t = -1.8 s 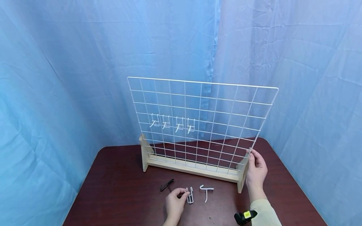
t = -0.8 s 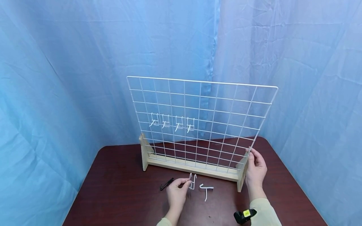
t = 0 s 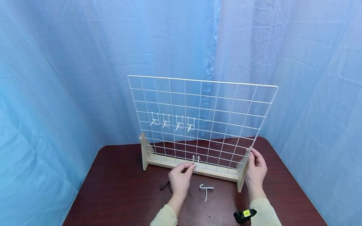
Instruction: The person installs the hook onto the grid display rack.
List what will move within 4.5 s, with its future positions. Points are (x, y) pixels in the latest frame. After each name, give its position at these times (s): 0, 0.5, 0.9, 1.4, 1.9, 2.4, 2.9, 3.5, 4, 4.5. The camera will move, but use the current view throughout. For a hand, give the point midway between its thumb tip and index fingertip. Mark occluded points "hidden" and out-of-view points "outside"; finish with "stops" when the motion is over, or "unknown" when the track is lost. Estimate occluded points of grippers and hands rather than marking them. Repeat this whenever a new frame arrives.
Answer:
white wire hook: (196, 164) (198, 150) (200, 143) (203, 136) (205, 126) stops
left hand: (197, 162) (199, 150) (202, 143) (204, 135) (206, 126) (207, 126) (207, 131) (204, 144) (204, 161) (205, 175)

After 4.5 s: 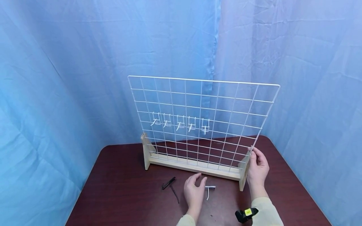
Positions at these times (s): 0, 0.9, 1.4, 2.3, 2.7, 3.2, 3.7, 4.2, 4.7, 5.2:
white wire hook: (209, 188) (209, 188) (209, 188) (208, 187) (208, 187) (208, 187) (207, 187) (205, 187) (204, 183) (207, 173)
left hand: (206, 174) (210, 190) (211, 191) (207, 191) (206, 193) (206, 191) (204, 187) (202, 184) (202, 179) (205, 169)

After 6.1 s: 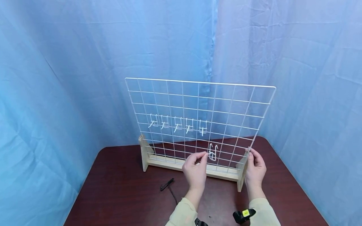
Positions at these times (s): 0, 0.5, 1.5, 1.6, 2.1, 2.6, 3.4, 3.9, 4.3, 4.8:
white wire hook: (212, 153) (215, 141) (217, 127) (218, 127) (218, 129) stops
left hand: (209, 152) (212, 141) (216, 126) (216, 125) (218, 128) (219, 129) (205, 140) (195, 155) (187, 167) (177, 181)

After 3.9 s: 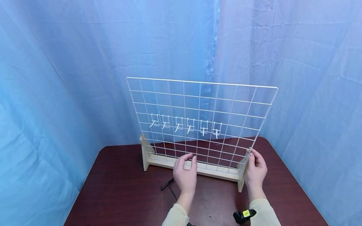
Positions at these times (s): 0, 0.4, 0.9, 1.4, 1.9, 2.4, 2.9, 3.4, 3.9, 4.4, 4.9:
black wire hook: (168, 185) (168, 185) (168, 185) (168, 185) (168, 185) (169, 185) (175, 183) (178, 183) (179, 183) (178, 182) (176, 174)
left hand: (196, 155) (188, 167) (178, 180) (176, 189) (179, 192) (178, 192) (177, 194) (175, 193) (175, 189) (174, 185) (171, 177)

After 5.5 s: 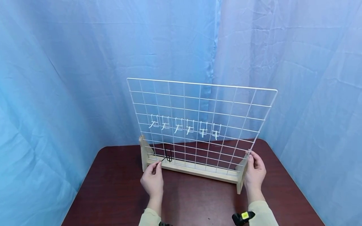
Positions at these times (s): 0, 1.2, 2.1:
black wire hook: (167, 154) (166, 142) (167, 142)
left hand: (163, 161) (164, 147) (164, 153)

